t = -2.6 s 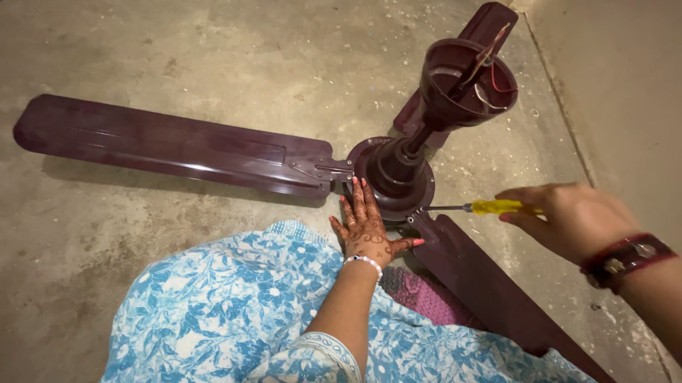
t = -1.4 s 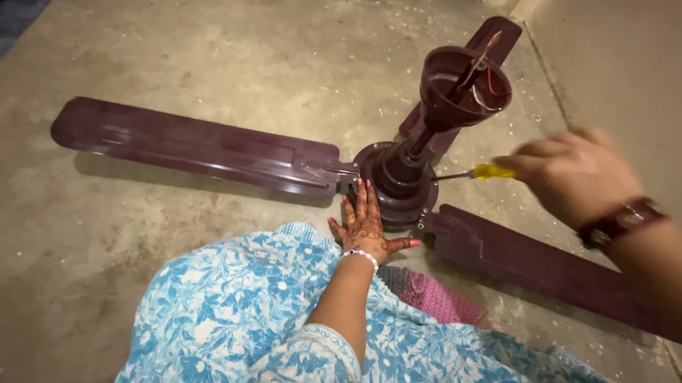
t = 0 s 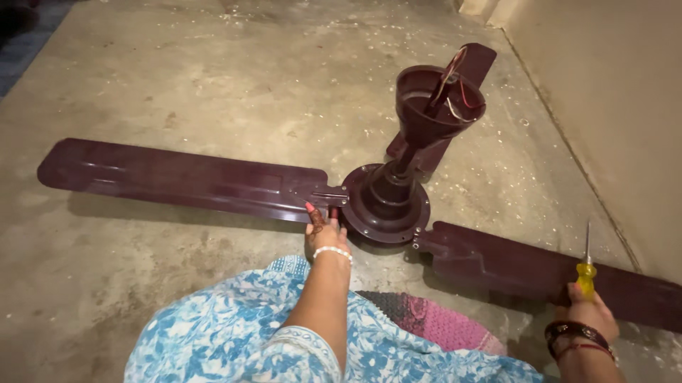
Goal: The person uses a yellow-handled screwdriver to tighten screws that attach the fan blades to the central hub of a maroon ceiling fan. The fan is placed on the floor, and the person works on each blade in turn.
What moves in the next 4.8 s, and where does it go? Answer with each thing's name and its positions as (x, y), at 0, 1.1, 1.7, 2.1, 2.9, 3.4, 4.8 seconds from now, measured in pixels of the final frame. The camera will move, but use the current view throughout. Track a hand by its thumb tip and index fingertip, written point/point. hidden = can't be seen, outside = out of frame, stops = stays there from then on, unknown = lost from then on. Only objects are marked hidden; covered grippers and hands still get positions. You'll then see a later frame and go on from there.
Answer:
yellow-handled screwdriver: (586, 269) (553, 238) (520, 237) (462, 249) (450, 247) (446, 252) (437, 220)
maroon three-blade ceiling fan: (386, 201) (363, 209) (356, 205) stops
left hand: (309, 207)/(315, 206) (305, 196)/(310, 197) (359, 229)/(321, 236) (380, 260)/(332, 193) (376, 255)/(325, 189) (379, 249)/(328, 190) (373, 248)/(325, 190)
right hand: (574, 283)/(581, 281) (553, 258)/(546, 251) (537, 258)/(531, 247) (494, 250)/(488, 245) (479, 244)/(476, 245) (471, 269)/(473, 252) (465, 228)/(440, 213)

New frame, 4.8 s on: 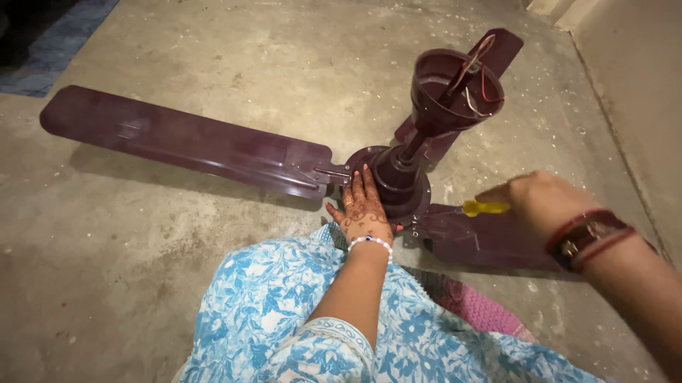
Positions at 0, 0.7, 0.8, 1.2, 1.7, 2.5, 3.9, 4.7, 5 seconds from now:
yellow-handled screwdriver: (472, 209) (465, 221) (467, 224) (475, 232) (474, 229) (475, 232) (466, 237) (472, 247) (472, 232)
right hand: (500, 220)/(476, 203) (477, 242)/(459, 213) (479, 248)/(466, 217) (490, 249)/(486, 228) (494, 248)/(486, 224) (493, 251)/(485, 227) (490, 259)/(468, 230) (482, 269)/(484, 245) (487, 253)/(470, 228)

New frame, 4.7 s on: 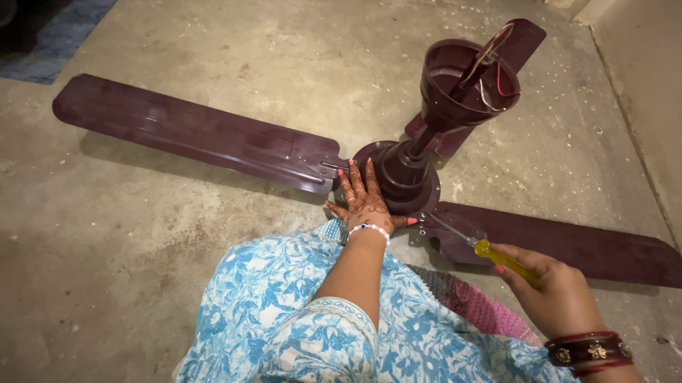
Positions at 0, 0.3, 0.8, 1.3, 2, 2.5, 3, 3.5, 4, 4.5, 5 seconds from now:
yellow-handled screwdriver: (484, 248) (484, 233) (460, 194) (495, 232) (479, 226) (484, 227) (477, 220) (461, 199) (464, 200) (461, 195) (506, 243)
left hand: (418, 225)/(366, 158) (416, 226)/(366, 158) (414, 228)/(368, 156) (423, 214)/(367, 154) (416, 211)/(369, 155) (416, 211)/(369, 156) (413, 211)/(368, 155) (410, 213)/(372, 154) (411, 212)/(370, 155) stops
right hand: (494, 271)/(496, 246) (500, 255)/(483, 228) (492, 187)/(459, 193) (520, 243)/(531, 226) (510, 230)/(533, 222) (519, 230)/(541, 221) (497, 229)/(506, 212) (479, 203)/(455, 187) (496, 199)/(457, 191) (488, 205)/(468, 201) (533, 269)/(537, 245)

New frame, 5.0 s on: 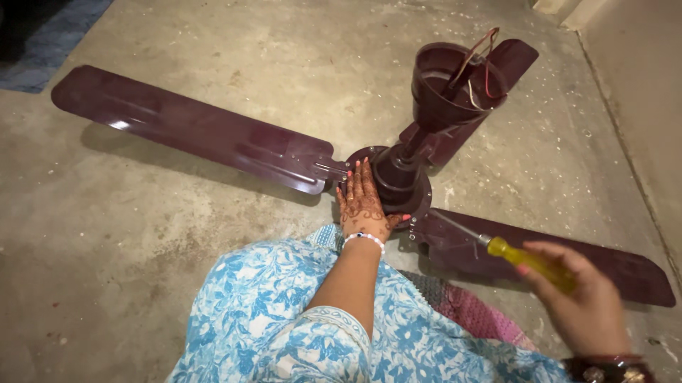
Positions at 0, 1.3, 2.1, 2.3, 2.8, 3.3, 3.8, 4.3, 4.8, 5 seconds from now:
yellow-handled screwdriver: (498, 247) (469, 223) (472, 226) (484, 227) (478, 225) (471, 211) (469, 221) (480, 231) (477, 226) (469, 215)
right hand: (525, 272)/(529, 249) (480, 233)/(480, 232) (485, 228)/(482, 220) (500, 229)/(498, 222) (495, 227)/(493, 222) (487, 209)/(479, 202) (486, 224)/(474, 218) (497, 237)/(492, 231) (494, 233)/(488, 223) (483, 218)/(469, 213)

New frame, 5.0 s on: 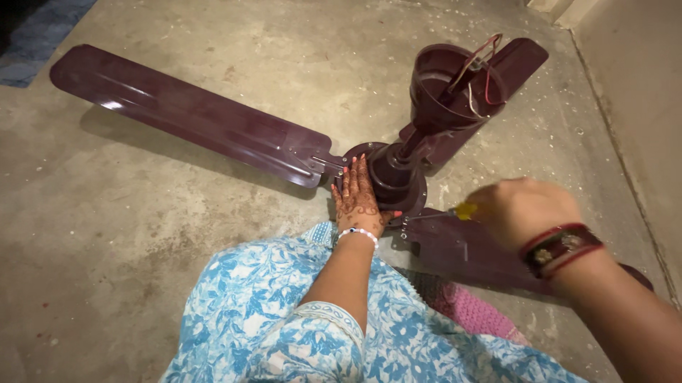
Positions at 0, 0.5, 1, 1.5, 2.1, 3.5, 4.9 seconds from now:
yellow-handled screwdriver: (465, 212) (479, 222) (468, 226) (469, 209) (464, 213) (462, 218) (474, 227)
right hand: (479, 215)/(465, 210) (490, 226)/(492, 217) (477, 233)/(479, 221) (480, 212)/(472, 201) (487, 231)/(460, 210) (476, 229)/(462, 219) (487, 234)/(481, 224)

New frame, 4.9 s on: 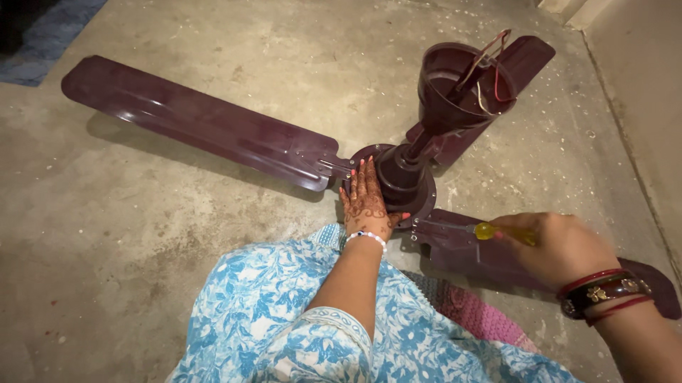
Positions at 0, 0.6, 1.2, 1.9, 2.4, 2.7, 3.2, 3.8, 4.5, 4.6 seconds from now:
yellow-handled screwdriver: (485, 231) (481, 225) (474, 214) (492, 250) (481, 245) (481, 245) (485, 230) (480, 235) (477, 230) (476, 230)
right hand: (499, 239)/(493, 229) (496, 233)/(486, 221) (498, 220)/(470, 207) (531, 262)/(534, 253) (510, 256)/(523, 248) (510, 256)/(522, 248) (513, 231)/(525, 225) (494, 247)/(499, 231) (487, 241)/(484, 226) (483, 241)/(478, 228)

